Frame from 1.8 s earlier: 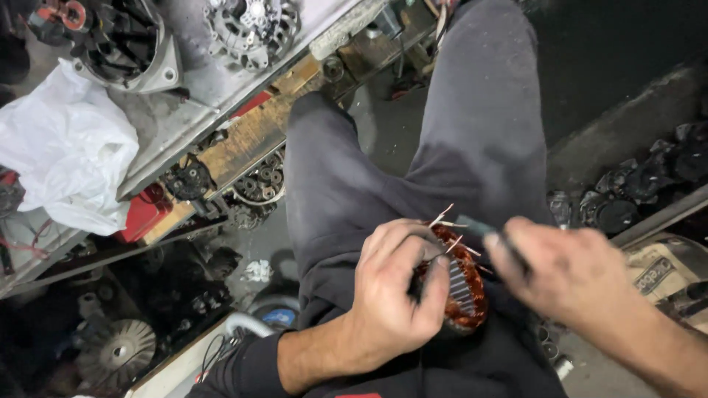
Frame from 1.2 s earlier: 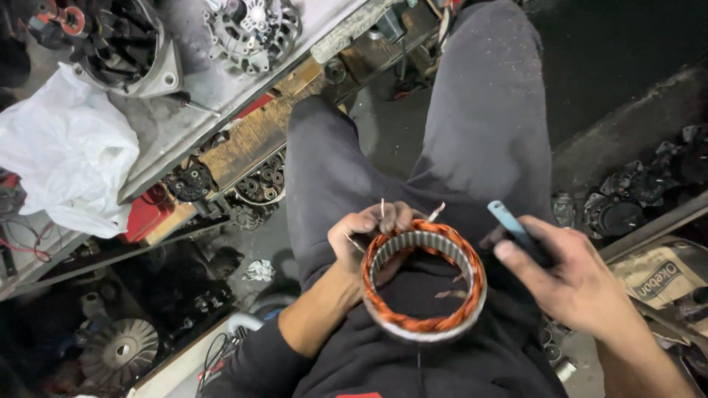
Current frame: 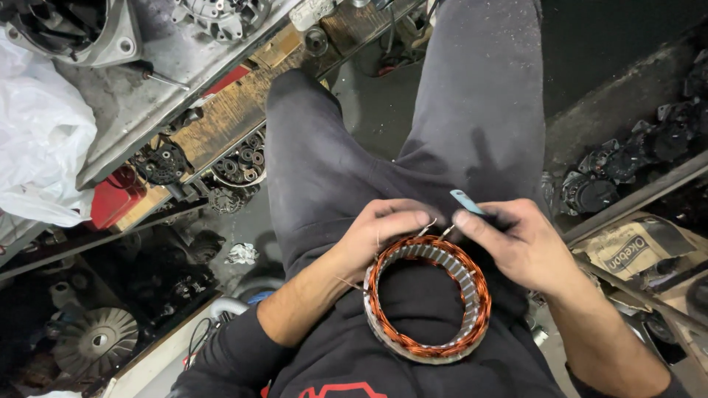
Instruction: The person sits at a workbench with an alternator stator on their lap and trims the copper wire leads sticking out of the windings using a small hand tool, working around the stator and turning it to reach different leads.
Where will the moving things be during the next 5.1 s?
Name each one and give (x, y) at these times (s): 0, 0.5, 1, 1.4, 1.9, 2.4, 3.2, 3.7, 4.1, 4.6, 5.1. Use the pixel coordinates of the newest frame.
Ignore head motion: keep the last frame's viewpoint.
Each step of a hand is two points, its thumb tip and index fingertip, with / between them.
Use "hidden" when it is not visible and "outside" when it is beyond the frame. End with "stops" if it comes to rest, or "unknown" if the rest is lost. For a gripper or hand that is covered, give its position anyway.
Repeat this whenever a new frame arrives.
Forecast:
copper-wound alternator stator: (427, 300) (432, 302) (396, 297) (377, 301) (384, 283) (395, 261) (384, 255) (382, 257) (388, 259) stops
blue hacksaw blade: (487, 217) (497, 215) (509, 243) (481, 273) (486, 263) (484, 273) (459, 269) (456, 269) (459, 275) (464, 273) (467, 264)
left hand: (416, 212)/(436, 216) (435, 244)/(418, 227) (415, 247)/(429, 233) (395, 247)/(402, 235) (412, 166)/(431, 211) (387, 237)/(380, 222) (352, 225)/(359, 219) (372, 225)/(369, 212) (350, 244)/(359, 218) (356, 242)/(368, 224) (369, 234)/(381, 215)
right hand: (462, 218)/(453, 225) (479, 215)/(470, 234) (484, 265)/(480, 253) (445, 319)/(427, 265) (449, 309)/(420, 275) (416, 308)/(405, 252) (396, 300)/(386, 238) (396, 298)/(385, 240) (401, 304)/(390, 243) (407, 305)/(396, 248) (408, 299)/(399, 246)

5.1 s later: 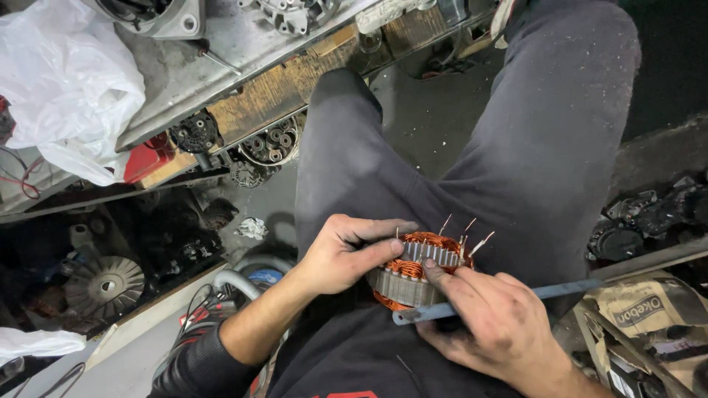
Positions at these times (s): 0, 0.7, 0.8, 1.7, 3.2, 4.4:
copper-wound alternator stator: (418, 273) (371, 265) (371, 268) (395, 286) (380, 293) (404, 261)
blue hacksaw blade: (498, 301) (540, 299) (527, 297) (530, 274) (552, 255) (569, 224)
left hand: (398, 247)/(413, 229) (317, 228)/(322, 248) (311, 225)/(322, 247) (345, 266)/(334, 266) (318, 229)/(343, 253) (344, 178)/(379, 219)
right hand: (427, 321)/(431, 267) (472, 287)/(496, 242) (466, 289)/(488, 246) (527, 225)/(555, 246) (541, 230)/(573, 234) (531, 287)/(558, 211)

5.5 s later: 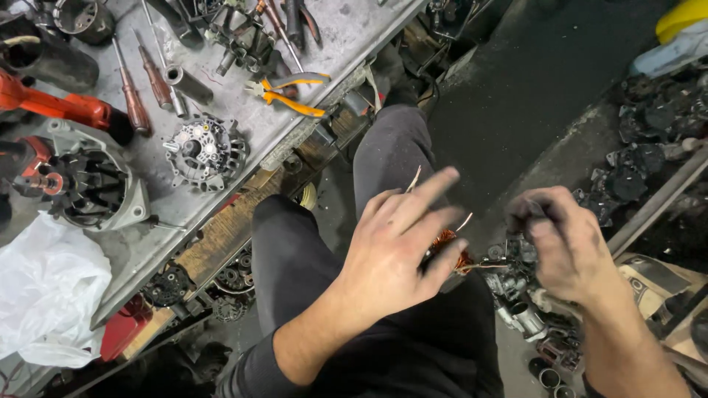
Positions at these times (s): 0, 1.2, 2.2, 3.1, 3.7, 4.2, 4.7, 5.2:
copper-wound alternator stator: (434, 256) (445, 244) (412, 221) (351, 282) (345, 267) (389, 201) (396, 218) (385, 221)
blue hacksaw blade: (538, 212) (598, 239) (522, 137) (434, 16) outside outside stops
left hand: (460, 254)/(454, 206) (495, 250)/(489, 236) (410, 206)/(401, 187) (344, 295)/(326, 289) (323, 287)/(326, 286) (360, 202)/(349, 209) (329, 207)/(337, 201) (319, 219)/(325, 225)
right hand: (540, 218)/(528, 199) (531, 236)/(562, 235) (495, 141)/(501, 148) outside outside (446, 166)/(378, 171) (445, 175)/(385, 178) (438, 168)/(378, 187)

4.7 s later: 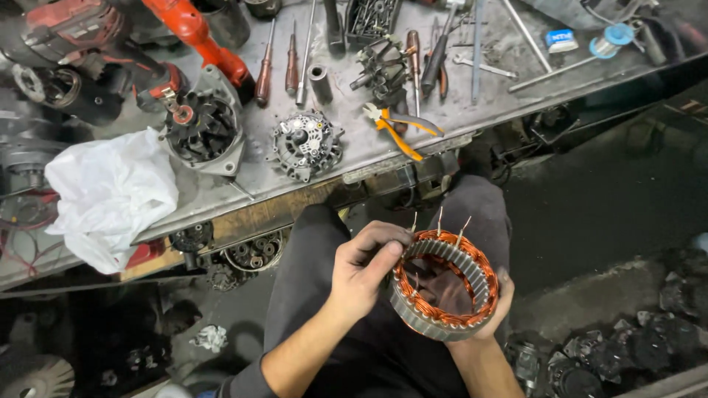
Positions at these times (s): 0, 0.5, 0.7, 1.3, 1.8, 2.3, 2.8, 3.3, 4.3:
copper-wound alternator stator: (445, 285) (433, 282) (421, 277) (418, 270) (420, 269) (417, 273) (371, 301) (355, 315) (399, 296)
left hand: (397, 247)/(405, 245) (383, 253)/(384, 260) (387, 251)/(391, 252) (375, 259)/(370, 242) (377, 257)/(374, 237) (379, 256)/(378, 240) (343, 288)/(364, 263) (323, 299)/(351, 277) (356, 279)/(380, 242)
right hand: (503, 268)/(441, 241) (500, 258)/(431, 246) (471, 256)/(425, 250) (473, 263)/(449, 259) (472, 263)/(448, 254) (466, 269)/(444, 254) (499, 266)/(482, 220) (527, 202)/(549, 196) (456, 292)/(429, 293)

